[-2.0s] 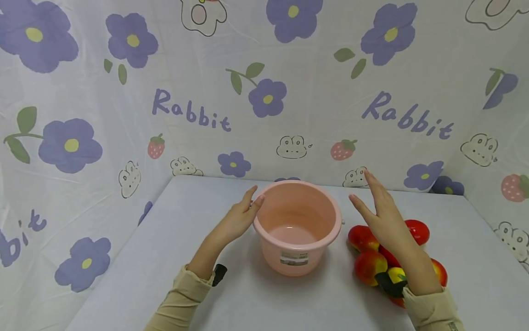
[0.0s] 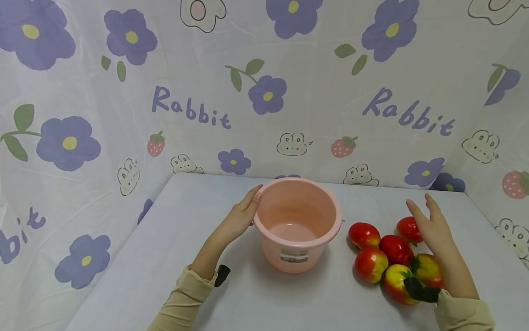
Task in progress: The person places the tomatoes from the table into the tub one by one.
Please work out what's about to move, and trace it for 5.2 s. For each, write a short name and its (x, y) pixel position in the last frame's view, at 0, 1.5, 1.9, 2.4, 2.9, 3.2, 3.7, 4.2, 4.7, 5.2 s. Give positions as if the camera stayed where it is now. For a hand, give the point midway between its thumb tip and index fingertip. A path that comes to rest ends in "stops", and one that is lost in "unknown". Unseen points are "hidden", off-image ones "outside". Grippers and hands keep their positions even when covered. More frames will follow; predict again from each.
red and yellow tomato: (409, 230) (409, 230) (409, 230) (412, 229) (413, 229) (414, 227) (417, 218) (411, 204) (399, 188) (384, 177)
right hand: (409, 195) (419, 219) (413, 217) (408, 216) (407, 216) (409, 214) (412, 206) (407, 196) (394, 180) (380, 170)

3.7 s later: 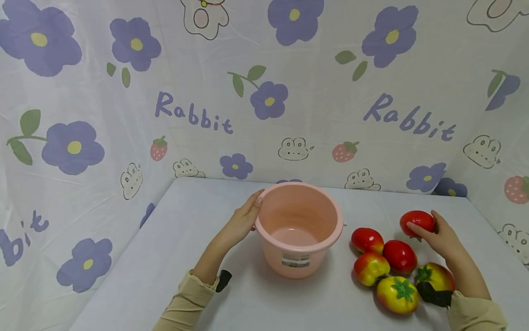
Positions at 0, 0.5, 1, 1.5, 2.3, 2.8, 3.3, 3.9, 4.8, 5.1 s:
red and yellow tomato: (417, 223) (412, 210) (399, 193) (384, 183) (351, 170) (334, 164) (318, 162) (301, 162) (295, 241) (295, 241)
right hand: (413, 211) (408, 200) (395, 185) (381, 175) (351, 163) (336, 158) (320, 156) (303, 156) (300, 155) unknown

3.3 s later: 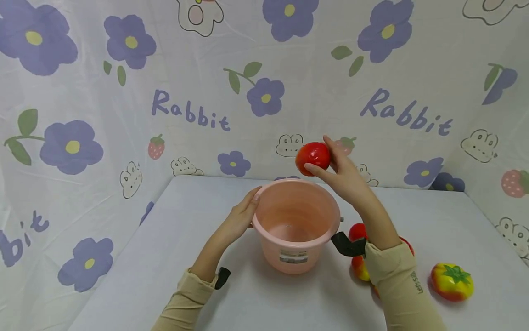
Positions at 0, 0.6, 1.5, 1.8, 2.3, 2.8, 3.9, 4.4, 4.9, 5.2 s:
red and yellow tomato: (313, 158) (296, 159) (291, 237) stops
right hand: (316, 153) (299, 152) (296, 152) unknown

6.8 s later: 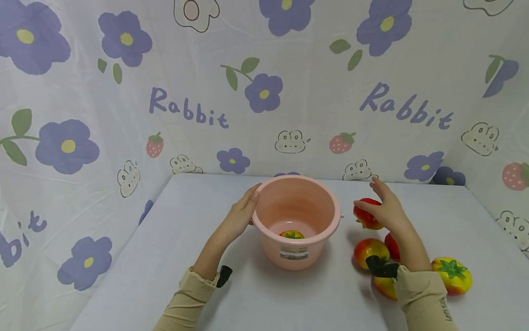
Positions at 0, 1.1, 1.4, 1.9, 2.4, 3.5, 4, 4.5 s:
red and yellow tomato: (369, 213) (360, 185) (353, 177) (337, 169) (317, 167) (290, 172) (297, 223) (297, 223)
right hand: (360, 186) (354, 159) (348, 151) (332, 145) (313, 143) (287, 148) (285, 147) (290, 148)

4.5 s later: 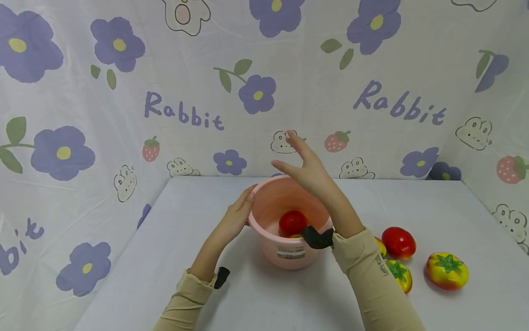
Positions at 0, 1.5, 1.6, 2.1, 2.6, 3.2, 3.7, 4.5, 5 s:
right hand: (284, 148) (326, 152) (329, 154) (345, 159) (356, 163) (374, 170) (380, 184) (385, 208) (383, 216)

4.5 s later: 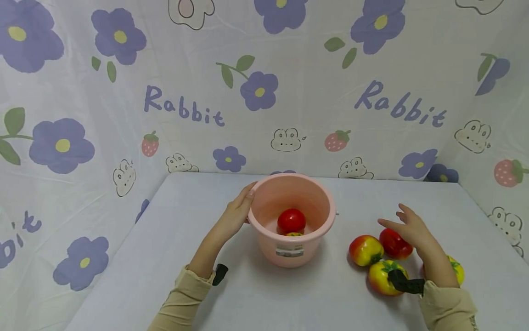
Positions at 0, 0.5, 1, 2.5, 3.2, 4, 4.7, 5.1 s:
red tomato: (396, 243) (396, 243) (394, 241) (386, 208) (381, 192) (365, 173) (343, 159) (329, 154)
right hand: (383, 208) (381, 216) (380, 214) (382, 181) (380, 167) (364, 148) (339, 137) (324, 133)

